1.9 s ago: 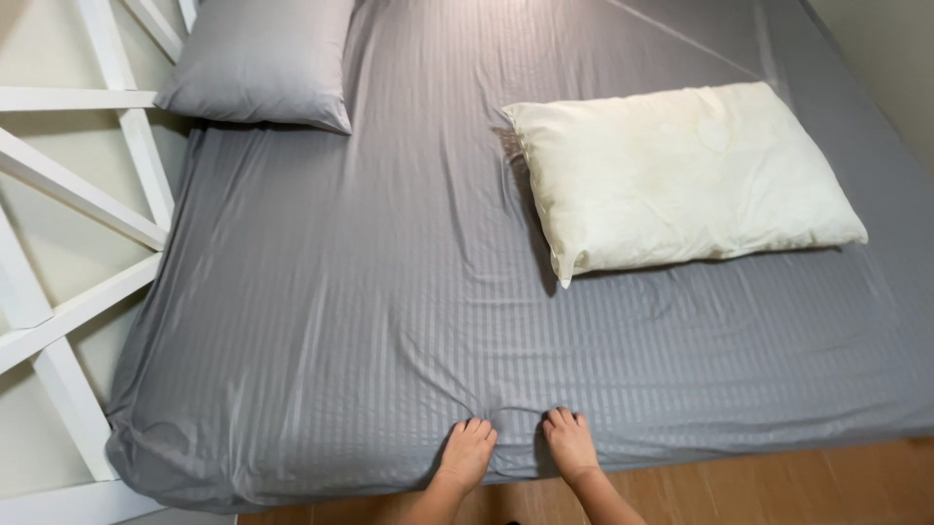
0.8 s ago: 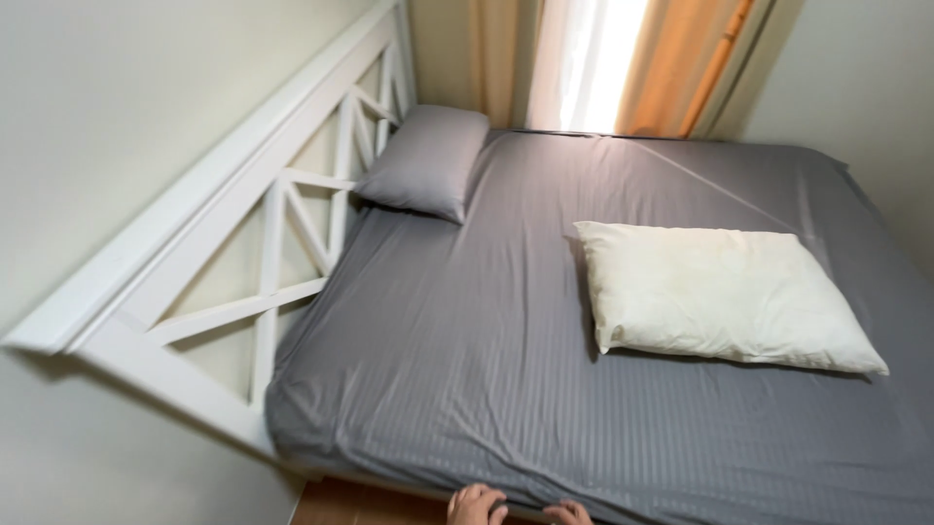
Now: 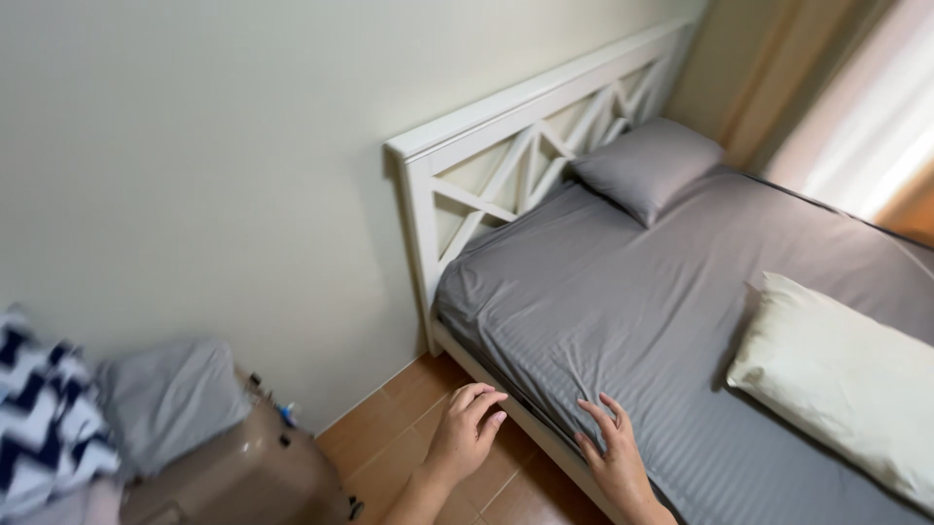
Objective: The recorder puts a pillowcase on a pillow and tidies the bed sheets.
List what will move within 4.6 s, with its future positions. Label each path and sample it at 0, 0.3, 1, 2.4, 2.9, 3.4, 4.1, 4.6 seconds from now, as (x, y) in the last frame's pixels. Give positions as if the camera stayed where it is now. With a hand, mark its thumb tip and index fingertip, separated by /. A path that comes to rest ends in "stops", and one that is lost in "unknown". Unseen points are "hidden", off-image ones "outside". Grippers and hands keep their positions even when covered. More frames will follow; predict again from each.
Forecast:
light grey pillowcase: (175, 401) (175, 401) (175, 401) (175, 401) (147, 262) (213, 397) outside outside
left hand: (500, 414)/(502, 396) (512, 485)/(506, 461) outside (170, 344)/(170, 333) (208, 332)/(201, 316) (285, 380)/(295, 386) (405, 504)/(426, 520) outside
right hand: (578, 435)/(581, 398) (584, 470)/(600, 414) (470, 524)/(473, 466) (251, 328)/(262, 335) (254, 302)/(250, 305) (295, 375)/(310, 353) outside outside

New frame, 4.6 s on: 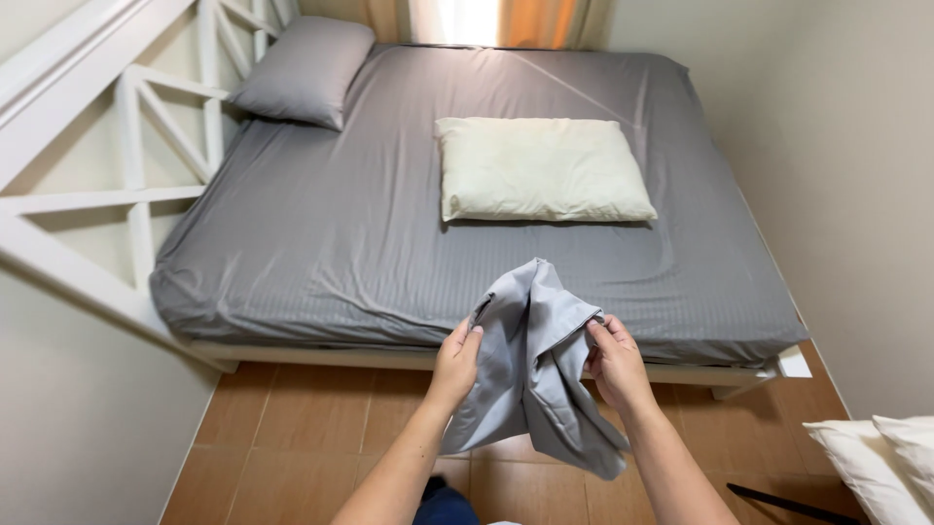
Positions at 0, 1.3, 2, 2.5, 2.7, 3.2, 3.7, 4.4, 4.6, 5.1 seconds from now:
cream pillow: (541, 171) (541, 171) (541, 171) (541, 171) (541, 171) (541, 171) (541, 171) (541, 171) (541, 171) (551, 197)
light grey pillowcase: (533, 365) (537, 217) (515, 193) (457, 155) (440, 140) (436, 165) (440, 189) (410, 149) (405, 113) (416, 202)
left hand: (480, 327)/(490, 311) (493, 148)/(496, 150) (469, 137)/(474, 136) (393, 68)/(402, 62) (388, 50)/(392, 46) (421, 122)/(421, 110) (400, 140)/(411, 140) (370, 84)/(374, 79) (386, 58)/(381, 47) (452, 188)/(439, 181)
right hand: (593, 322)/(589, 325) (669, 231)/(663, 223) (548, 210)/(532, 178) (514, 158)/(506, 161) (488, 132)/(479, 134) (448, 127)/(439, 141) (446, 148)/(452, 140) (523, 209)/(521, 225) (539, 198)/(534, 229) (536, 215)/(531, 225)

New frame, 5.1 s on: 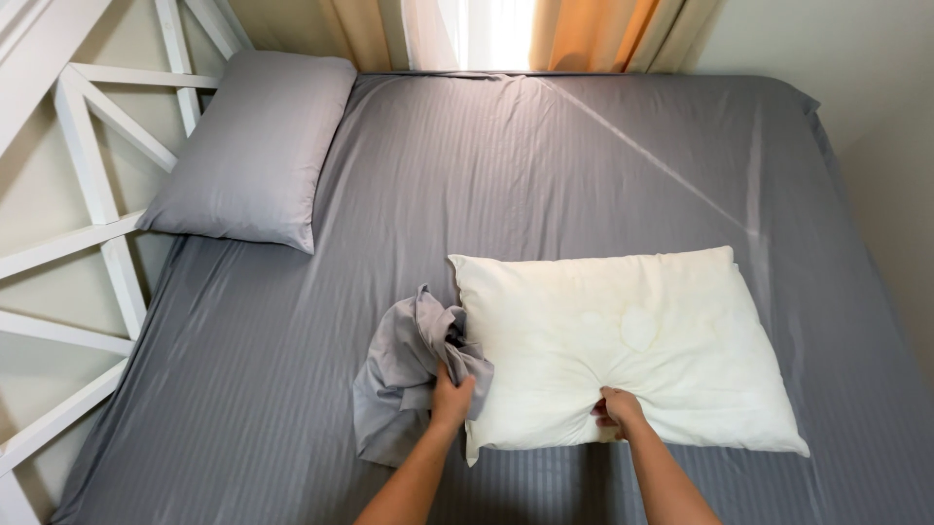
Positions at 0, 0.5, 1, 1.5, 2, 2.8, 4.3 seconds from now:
cream pillow: (619, 350) (668, 381) (657, 468) (657, 468) (657, 468) (657, 468) outside
light grey pillowcase: (414, 372) (429, 365) (432, 393) (388, 453) (382, 485) (482, 457) (531, 387)
left hand: (471, 376)/(448, 352) (513, 396)/(502, 367) (520, 369)/(530, 354) (423, 448)/(434, 396) (364, 416)/(374, 402) (473, 422)/(493, 403) (630, 441)/(642, 434)
right hand: (602, 387)/(595, 401) (637, 427)/(627, 448) (606, 458)/(591, 466) (471, 399)/(462, 380) (415, 455)/(413, 427) (543, 393)/(537, 337) (636, 420)/(658, 423)

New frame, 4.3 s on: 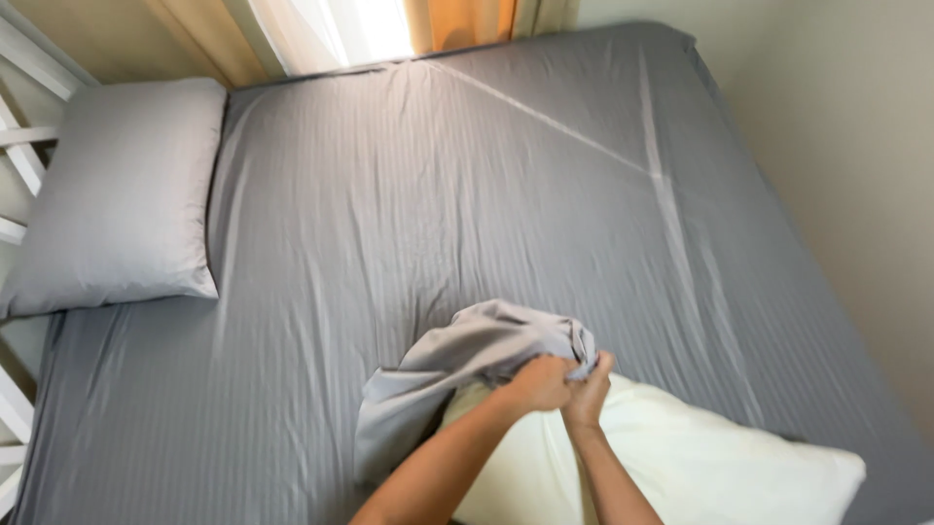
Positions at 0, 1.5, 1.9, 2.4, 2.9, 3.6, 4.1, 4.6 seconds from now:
cream pillow: (649, 459) (661, 465) (634, 444) (654, 454) (682, 430) (653, 400) (637, 388) (643, 389)
light grey pillowcase: (467, 357) (485, 356) (456, 349) (456, 351) (458, 356) (446, 357) (438, 355) (436, 369)
left hand: (563, 387)/(574, 378) (455, 387)/(456, 379) (442, 374)/(439, 368) (464, 354)/(457, 347) (457, 345)/(451, 345) (470, 335)/(442, 361) (443, 339)/(441, 337) (483, 381)/(483, 384)
right hand: (569, 368)/(589, 365) (571, 397)/(573, 377) (446, 515)/(463, 452) (536, 437)/(532, 419) (584, 391)/(588, 374) (573, 375)/(576, 357) (573, 369)/(574, 347) (542, 397)/(538, 365)

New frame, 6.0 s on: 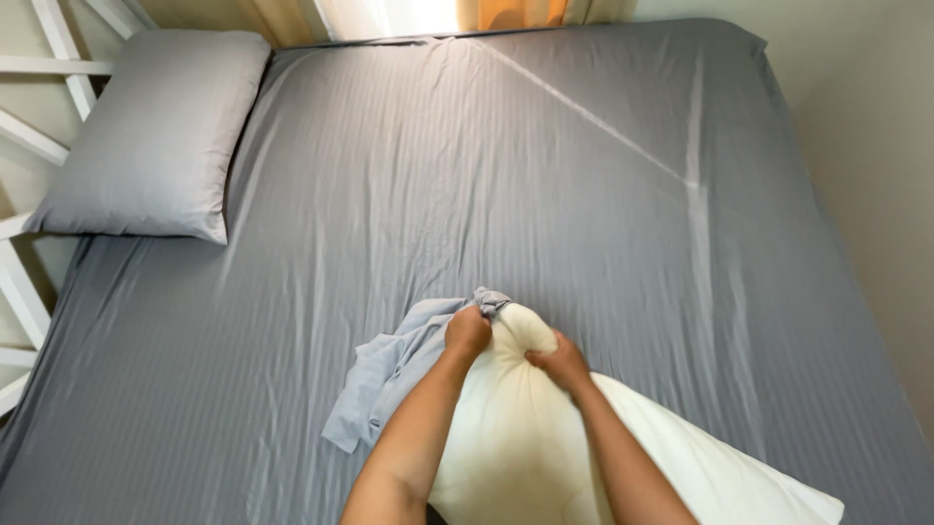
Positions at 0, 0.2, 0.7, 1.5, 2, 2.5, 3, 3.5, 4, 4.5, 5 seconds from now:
cream pillow: (598, 445) (618, 465) (672, 518) (630, 517) (593, 436) (605, 426) (595, 412) (598, 388) (588, 371) (553, 404) (537, 408)
light grey pillowcase: (401, 362) (418, 354) (466, 366) (436, 364) (386, 323) (398, 331) (394, 332) (422, 284) (434, 289) (434, 277) (394, 308)
left hand: (486, 317)/(481, 318) (512, 315)/(518, 307) (551, 376)/(548, 368) (457, 374)/(464, 364) (405, 336)/(406, 331) (466, 320)/(467, 320) (474, 345)/(475, 321) (428, 325)/(424, 309) (452, 374)/(450, 358) (379, 352)/(373, 337) (380, 385)/(381, 374)
right hand: (529, 349)/(565, 328) (531, 356)/(554, 353) (540, 415)/(546, 401) (589, 454)/(587, 429) (516, 423)/(504, 383) (486, 382)/(485, 366) (493, 374)/(499, 341) (476, 400)/(514, 323) (518, 350)/(524, 337) (550, 306)/(562, 309) (472, 390)/(465, 381)

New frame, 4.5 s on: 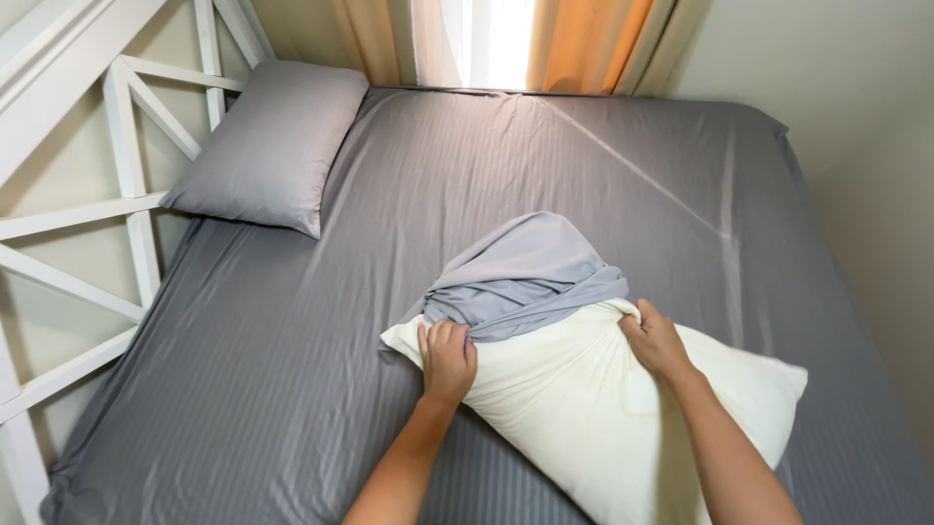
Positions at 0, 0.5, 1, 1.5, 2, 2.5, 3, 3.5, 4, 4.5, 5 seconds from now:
cream pillow: (620, 408) (600, 414) (624, 413) (635, 428) (629, 408) (640, 404) (640, 428) (610, 409) (634, 385) (655, 362) (650, 360)
light grey pillowcase: (525, 280) (468, 310) (478, 297) (443, 320) (444, 314) (453, 332) (481, 327) (450, 321) (457, 304) (465, 291) (475, 284)
left hand: (470, 341)/(466, 327) (450, 380)/(452, 369) (469, 363)/(468, 348) (481, 378)/(479, 379) (509, 348)/(508, 318) (517, 358)/(522, 336) (575, 348)/(573, 340) (459, 357)/(451, 339) (475, 316)/(467, 304) (513, 296)/(503, 274) (547, 277)/(538, 276)
right hand: (624, 317)/(634, 322) (537, 392)/(530, 384) (486, 395)/(474, 400) (522, 353)/(514, 349) (538, 394)/(545, 369) (569, 409)/(548, 367) (569, 383)/(566, 360) (544, 393)/(541, 342) (563, 365)/(542, 333) (557, 322)/(551, 287) (545, 332)/(540, 304)

